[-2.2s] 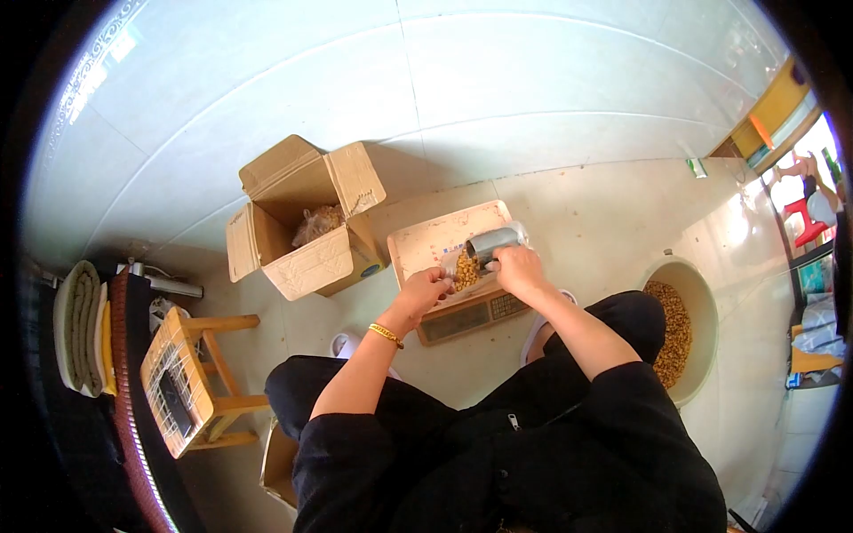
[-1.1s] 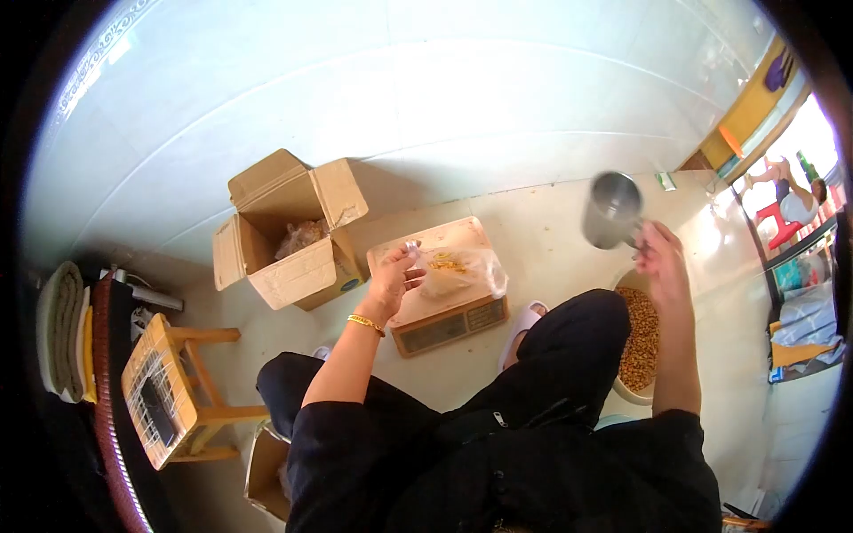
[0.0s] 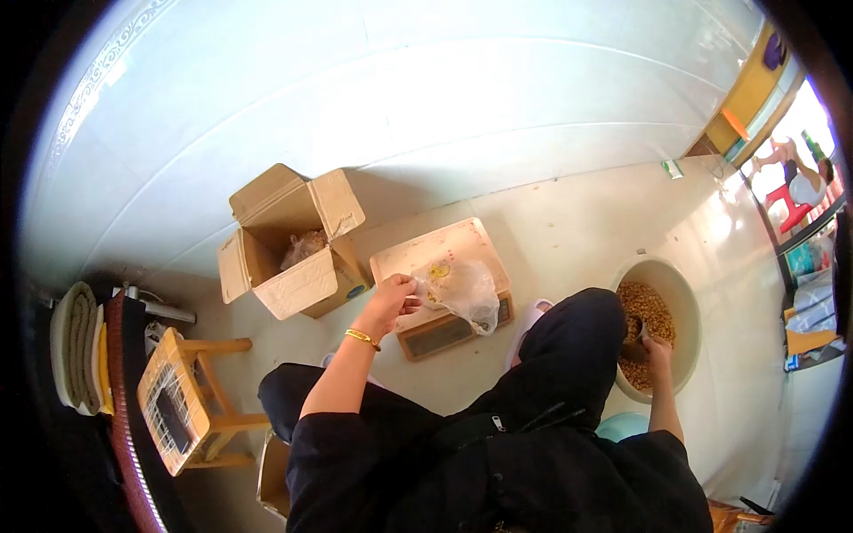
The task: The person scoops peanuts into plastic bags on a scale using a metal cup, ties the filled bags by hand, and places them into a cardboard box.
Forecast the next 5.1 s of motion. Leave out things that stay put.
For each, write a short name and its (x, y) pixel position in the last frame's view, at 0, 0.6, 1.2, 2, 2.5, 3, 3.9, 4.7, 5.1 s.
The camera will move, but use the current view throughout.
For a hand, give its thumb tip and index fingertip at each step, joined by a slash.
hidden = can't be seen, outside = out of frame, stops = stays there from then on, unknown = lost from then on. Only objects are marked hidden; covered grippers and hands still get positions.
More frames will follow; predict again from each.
metal cup: (633, 338) (685, 296) (493, 199) (425, 262) (443, 269) (458, 255) (461, 264) stops
clear plastic bag of peanuts: (460, 289) (457, 281) (455, 277) (453, 278) (439, 287) (427, 278) stops
left hand: (416, 283)/(419, 287) (435, 315)/(429, 316) (493, 296)/(495, 290) (403, 315)/(409, 294) (418, 269)/(413, 268) (418, 274)/(423, 274) (413, 267)/(422, 269) stops
right hand: (644, 339)/(643, 345) (706, 317)/(701, 319) (538, 206)/(537, 216) (447, 262)/(452, 274) (467, 269)/(467, 277) (458, 256)/(469, 254) (461, 268)/(472, 264) stops

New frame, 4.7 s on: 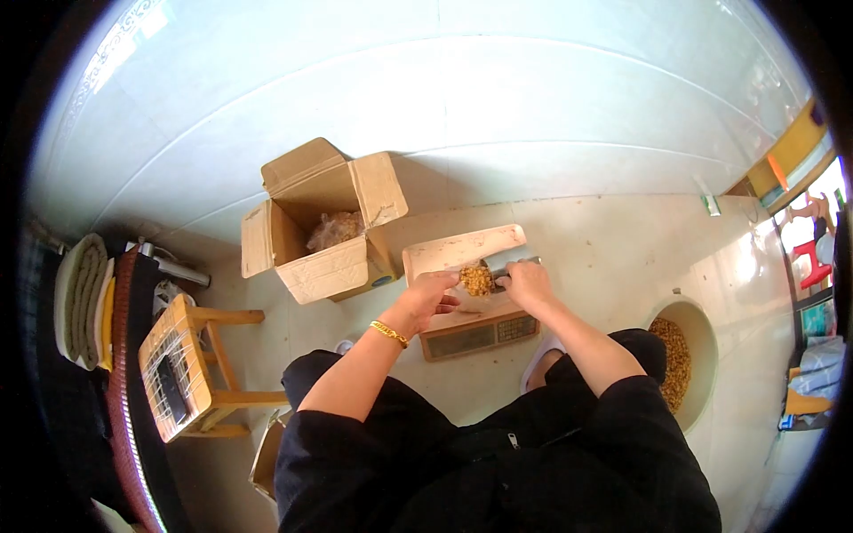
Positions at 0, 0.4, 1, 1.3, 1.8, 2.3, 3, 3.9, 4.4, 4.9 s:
left hand: (455, 277)/(461, 279) (456, 275)/(463, 278) (456, 274)/(461, 278) (456, 274)/(462, 278) (454, 276)/(458, 279) (449, 280)/(452, 280) (435, 267)/(428, 260) stops

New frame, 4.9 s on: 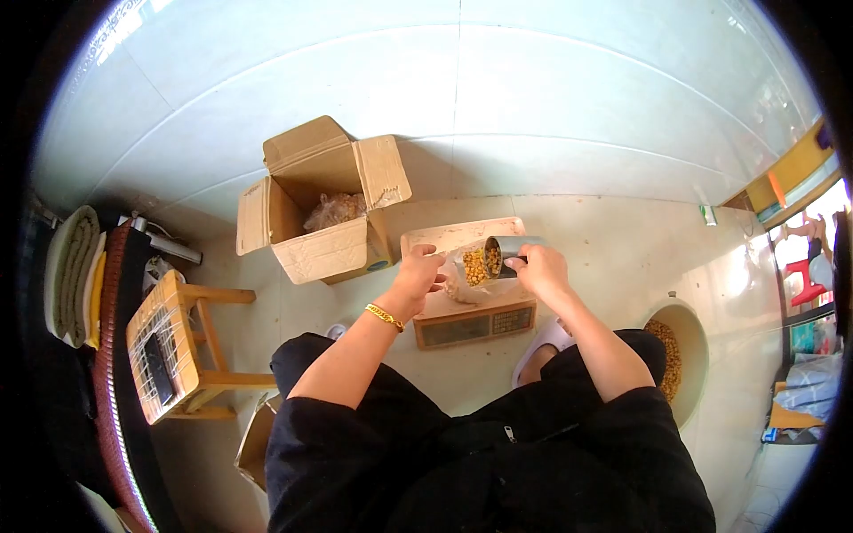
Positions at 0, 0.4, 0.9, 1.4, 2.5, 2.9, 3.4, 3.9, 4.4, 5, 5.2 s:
metal cup: (508, 256) (518, 255) (514, 254) (578, 244) (651, 389) stops
clear plastic bag of peanuts: (473, 272) (473, 272) (473, 272) (473, 272) (473, 272) (473, 272) (482, 274) (487, 273) (480, 253) (485, 269) (475, 272)
right hand: (510, 262)/(523, 262) (516, 259)/(527, 259) (516, 258)/(528, 260) (614, 236)/(618, 251) (675, 342)/(673, 348) (571, 208)/(571, 204) (519, 262)/(523, 255) (524, 270)/(532, 257) (529, 220)/(526, 224) (466, 274)/(462, 269) (470, 269)/(469, 277)

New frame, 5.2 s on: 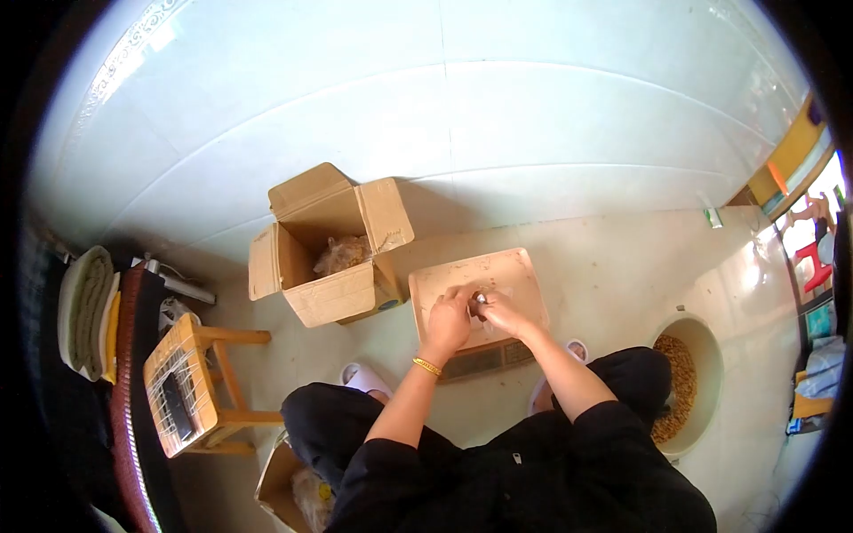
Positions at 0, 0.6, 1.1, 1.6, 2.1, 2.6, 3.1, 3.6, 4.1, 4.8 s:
left hand: (464, 302)/(470, 283) (474, 312)/(474, 296) (468, 313)/(467, 310) (448, 299)/(450, 298) (434, 296)/(437, 295) (462, 302)/(466, 285) (474, 315)/(470, 308) (472, 311)/(470, 306) (470, 321)/(472, 314) (464, 320)/(463, 298)
right hand: (475, 305)/(476, 313) (479, 296)/(476, 303) (482, 303)/(480, 295) (485, 298)/(489, 297) (508, 287)/(509, 297) (473, 309)/(472, 309) (475, 300)/(475, 305) (480, 311)/(474, 303) (481, 318)/(480, 318) (496, 314)/(493, 295)

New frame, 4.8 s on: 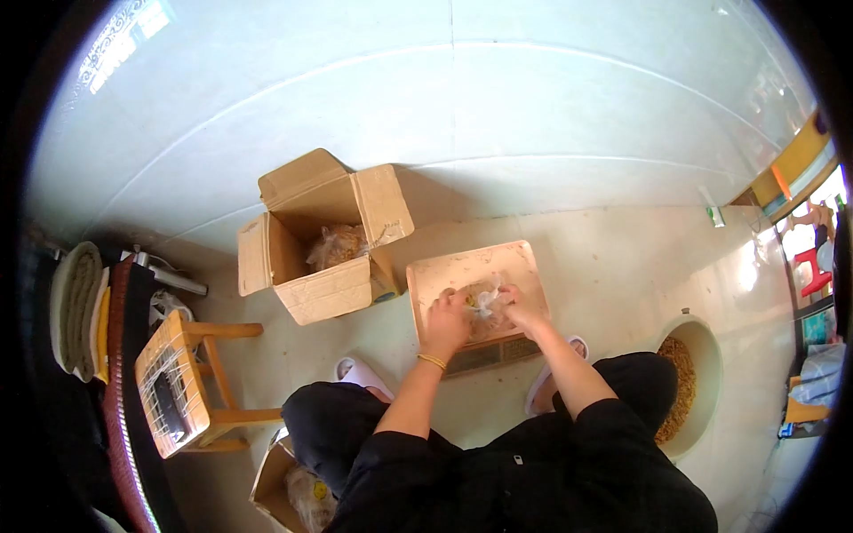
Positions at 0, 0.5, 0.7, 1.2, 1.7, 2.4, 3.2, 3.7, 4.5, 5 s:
clear plastic bag of peanuts: (484, 306) (486, 299) (454, 277) (308, 224) (338, 242) stops
left hand: (464, 317)/(464, 294) (472, 313)/(475, 304) (435, 290)/(438, 279) (289, 209)/(290, 199) (235, 288)/(226, 260) (321, 466)/(302, 455) (288, 470)/(278, 460) (308, 510)/(308, 511) (336, 485)/(336, 480) (370, 479)/(371, 474)
right hand: (499, 312)/(495, 291) (518, 285)/(512, 270) (528, 285)/(518, 269) (564, 320)/(553, 308) (627, 276)/(626, 249) unknown

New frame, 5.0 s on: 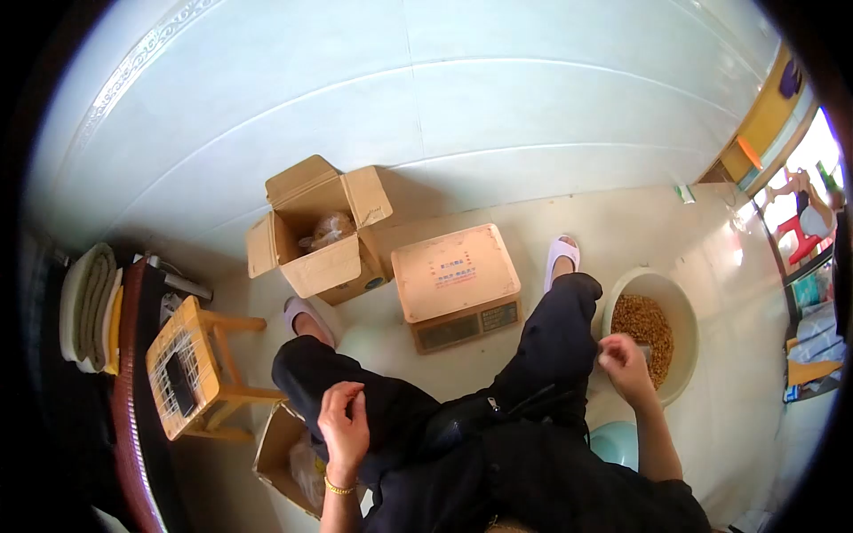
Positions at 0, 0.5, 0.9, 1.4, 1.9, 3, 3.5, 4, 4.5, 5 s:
empty clear plastic bag: (307, 468) (307, 468) (307, 468) (307, 468) (307, 468) (307, 468) (307, 468) (276, 435) (242, 389) (459, 296)
left hand: (358, 394)/(358, 389) (311, 450)/(301, 446) (332, 453)/(324, 449) (333, 454)/(326, 451) (333, 453)/(327, 450) (318, 462)/(315, 459) (265, 460)/(273, 465) (305, 458)/(310, 456) (192, 394)/(203, 369) (419, 258)/(448, 257)
right hand: (603, 361)/(605, 347) (595, 384)/(602, 357) (591, 388)/(605, 362) (598, 389)/(604, 370) (603, 389)/(607, 373) (631, 350)/(628, 340) (486, 350)/(476, 344) (488, 350)/(486, 346) (447, 361)/(433, 333) (491, 274)/(484, 270)

